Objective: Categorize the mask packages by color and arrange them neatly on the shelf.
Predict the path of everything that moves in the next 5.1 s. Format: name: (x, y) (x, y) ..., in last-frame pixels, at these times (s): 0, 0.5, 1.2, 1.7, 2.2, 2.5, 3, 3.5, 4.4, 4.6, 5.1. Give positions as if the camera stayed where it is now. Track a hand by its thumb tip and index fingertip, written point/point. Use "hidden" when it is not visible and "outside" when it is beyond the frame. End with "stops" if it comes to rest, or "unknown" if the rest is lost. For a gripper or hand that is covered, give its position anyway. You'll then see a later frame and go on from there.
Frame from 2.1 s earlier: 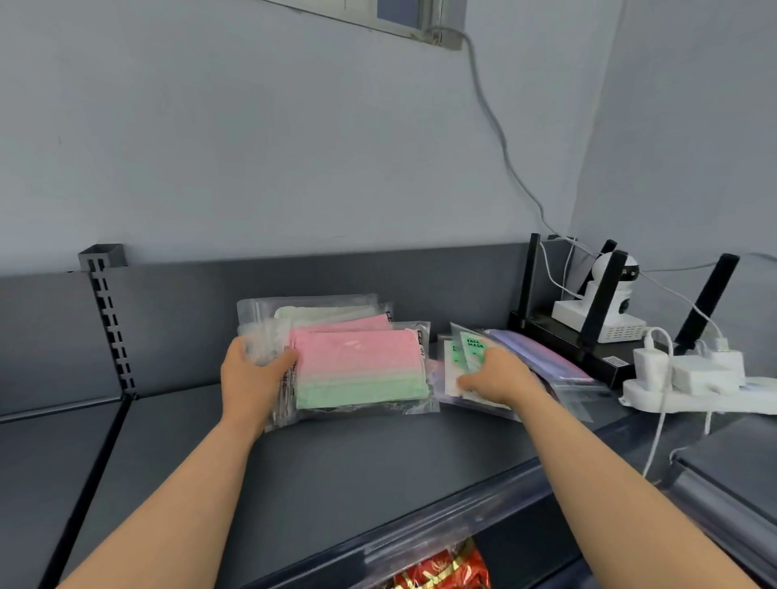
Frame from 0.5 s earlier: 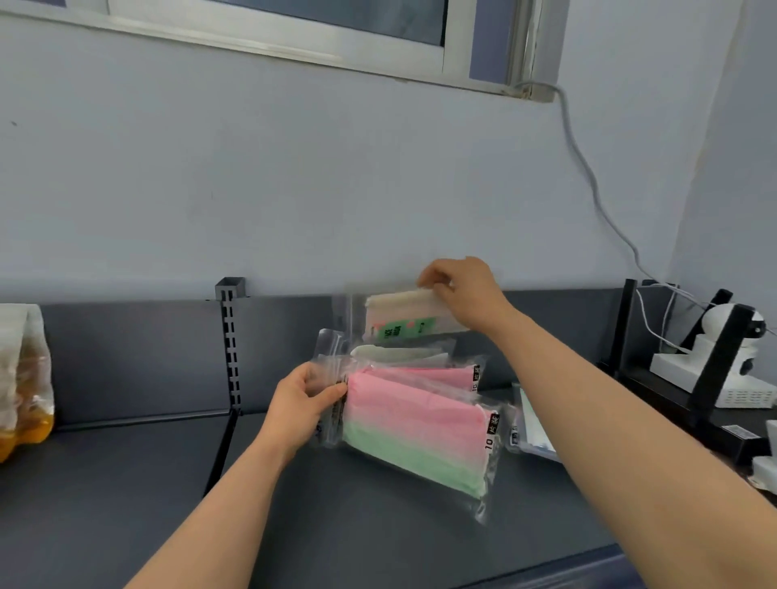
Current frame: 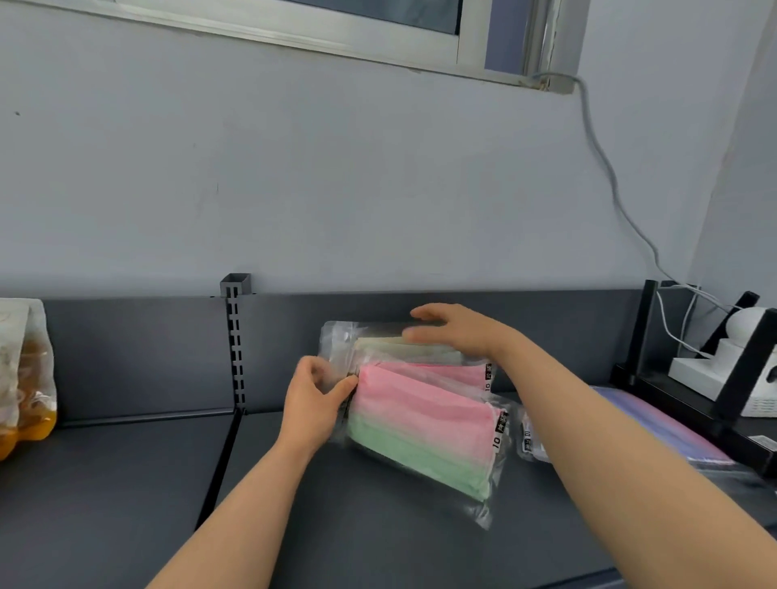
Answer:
stack of pink-green and pale mask packs: (415, 419) (403, 391) (402, 389) (401, 394) (405, 398) (410, 401) (410, 392) (411, 383) (416, 385) (418, 387) (424, 388)
blue-patterned white mask pack: (578, 434) (578, 434) (586, 429) (560, 432) (477, 294) (404, 326) (386, 337) hidden hidden hidden hidden
pale green face mask pack: hidden hidden hidden hidden (591, 432) (591, 432) (591, 432) (591, 432) (576, 394) (573, 327) (443, 277)
left hand: (355, 377)/(331, 375) (368, 377)/(354, 367) (385, 397)/(340, 361) (384, 403)/(342, 369) (384, 409)/(347, 375) (384, 411)/(353, 379) (386, 401)/(331, 352) (390, 393)/(354, 371) (399, 393)/(359, 377) (401, 398)/(360, 372) (403, 402)/(370, 371)
right hand: (406, 337)/(407, 312) (428, 378)/(437, 351) (525, 416)/(562, 435) (563, 406)/(577, 391) (496, 280)/(476, 274) (434, 289)/(408, 300) (423, 333)/(398, 342) (503, 349)/(513, 344) (583, 380)/(586, 362) (584, 322)/(584, 293) (471, 260)/(447, 257)

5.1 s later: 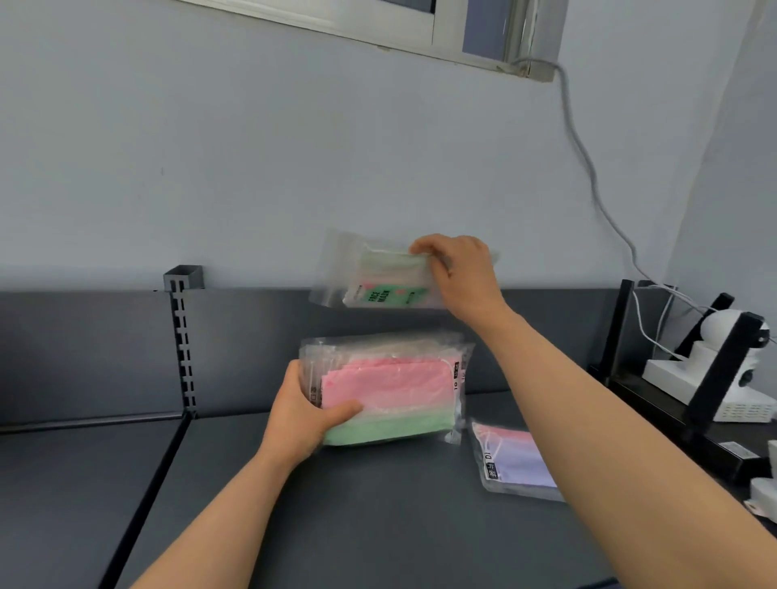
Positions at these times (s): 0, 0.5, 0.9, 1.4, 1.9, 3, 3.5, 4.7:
stack of pink-green and pale mask packs: (385, 392) (386, 393) (387, 386) (372, 395) (363, 394) (348, 391) (324, 374) (396, 355)
pale green face mask pack: (391, 274) (374, 343) (388, 332) (376, 340) (370, 344) hidden hidden hidden
purple-pink mask pack: (520, 461) (520, 461) (520, 461) (520, 461) (520, 461) (445, 411) (395, 408) (424, 406)
purple-pink mask pack: (638, 446) (638, 446) (638, 446) (638, 446) (638, 446) (638, 446) (638, 446) (596, 453)
left hand: (361, 407)/(327, 374) (359, 407)/(315, 372) (359, 397)/(313, 358) (346, 413)/(302, 370) (341, 406)/(294, 378) (341, 404)/(292, 394) (342, 414)/(293, 375) (385, 408)/(321, 363)
right hand: (437, 256)/(412, 251) (404, 324)/(379, 324) (478, 320)/(447, 347) (468, 324)/(428, 342) (455, 375)/(460, 380) (476, 366)/(487, 379) (442, 404)/(461, 408) (567, 429)/(565, 438)

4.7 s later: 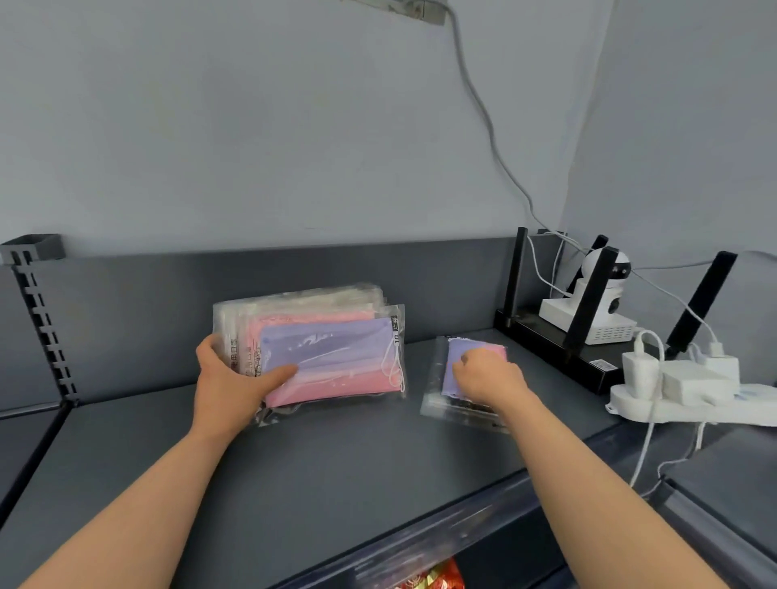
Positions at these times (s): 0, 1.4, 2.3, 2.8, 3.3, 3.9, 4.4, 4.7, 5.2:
stack of pink-green and pale mask packs: (303, 316) (292, 317) (289, 328) (291, 336) (284, 325) (275, 343) (247, 332) (156, 335) (28, 355)
purple-pink mask pack: (469, 379) (394, 435) (301, 373) (293, 370) (281, 363) (271, 390) (245, 376) (138, 385) outside
left hand: (293, 368)/(222, 331) (280, 368)/(206, 338) (279, 391)/(196, 331) (255, 386)/(227, 350) (240, 381)/(216, 326) (226, 411)/(185, 353) (198, 401)/(171, 365) (79, 415)/(71, 402) outside
right hand: (467, 367)/(468, 376) (367, 424)/(380, 387) (309, 368)/(320, 296) (328, 359)/(344, 326) (324, 351)/(347, 309) (315, 402)/(328, 334) (296, 384)/(305, 322) (202, 389)/(228, 317) outside/(105, 341)

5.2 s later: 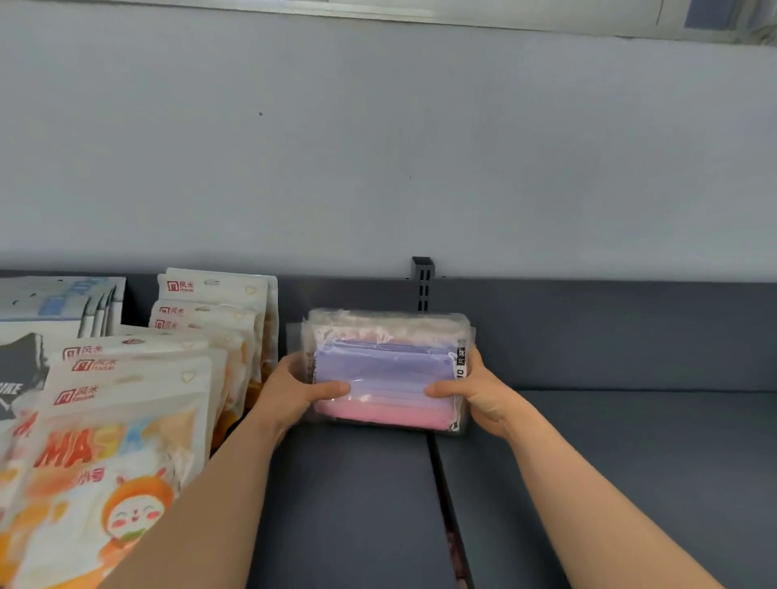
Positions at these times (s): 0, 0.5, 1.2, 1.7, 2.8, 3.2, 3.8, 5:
purple-pink mask pack: (385, 386) (372, 399) (369, 504) stops
stack of black mask packs: (43, 334) (43, 334) (43, 334) (43, 334) (43, 334) (43, 334) (48, 357) (113, 358)
left hand: (357, 385)/(325, 353) (326, 368)/(286, 363) (322, 399)/(272, 362) (306, 421)/(271, 380) outside outside outside outside
right hand: (419, 399)/(449, 342) (401, 369)/(464, 359) (415, 399)/(453, 356) (404, 423)/(433, 364) outside outside outside (55, 358)/(82, 328)

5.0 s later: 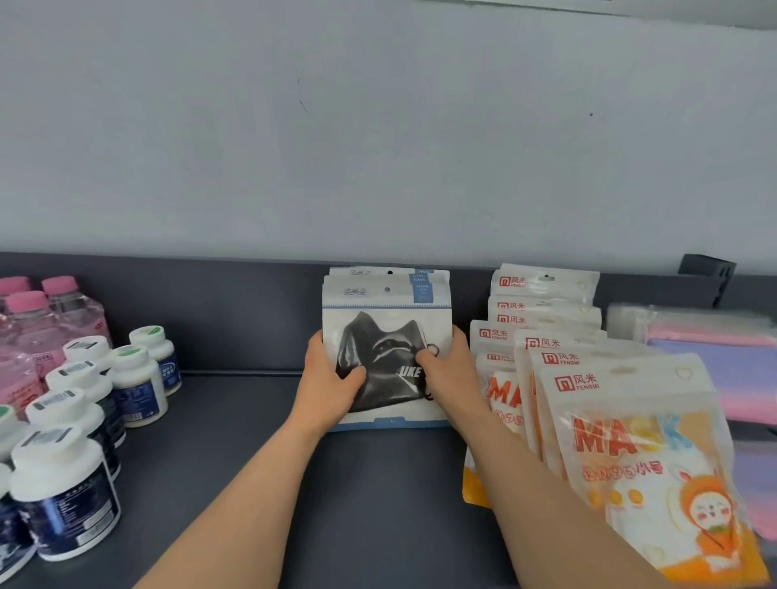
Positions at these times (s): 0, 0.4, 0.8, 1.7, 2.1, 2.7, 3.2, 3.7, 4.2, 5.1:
left hand: (361, 368)/(339, 329) (364, 375)/(338, 330) (366, 380)/(337, 323) (363, 357)/(340, 336) (364, 342)/(349, 313) (377, 399)/(329, 317) (385, 388)/(323, 320) (387, 386)/(332, 318) (386, 375)/(330, 315) (383, 362)/(321, 306)
right hand: (420, 350)/(435, 322) (431, 356)/(446, 329) (427, 359)/(445, 330) (438, 350)/(438, 335) (430, 354)/(439, 326) (417, 387)/(455, 329) (429, 372)/(441, 336) (430, 373)/(452, 333) (418, 355)/(448, 328) (420, 337)/(463, 305)

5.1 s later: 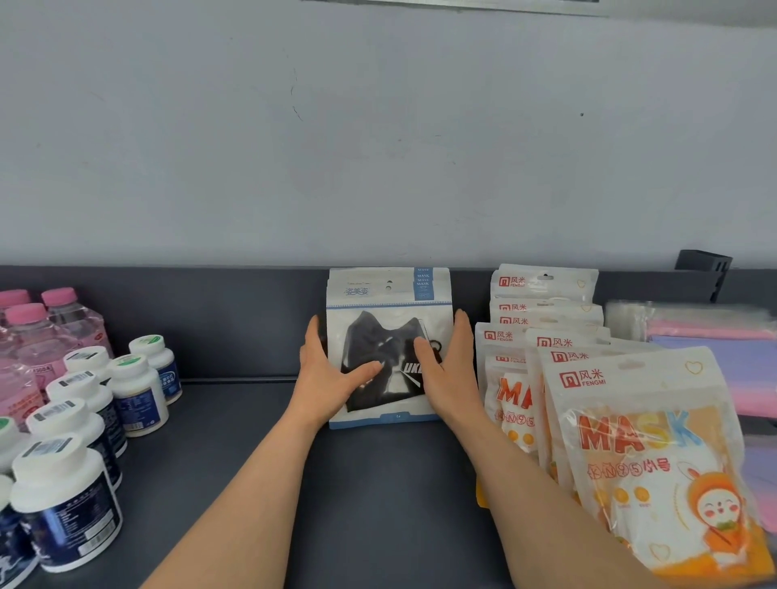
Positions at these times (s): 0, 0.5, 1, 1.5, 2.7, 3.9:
stack of orange cartoon mask packs: (619, 432) (619, 432) (619, 432) (659, 451) (592, 385) (557, 379)
left hand: (382, 365)/(319, 311) (397, 320)/(335, 260) (572, 389)/(477, 305) (665, 464)/(514, 369) (599, 406)/(513, 345) (571, 409)/(504, 356)
right hand: (418, 339)/(461, 307) (442, 291)/(481, 246) (619, 365)/(692, 298) (656, 446)/(643, 410) (584, 376)/(584, 348) (554, 386)/(561, 325)

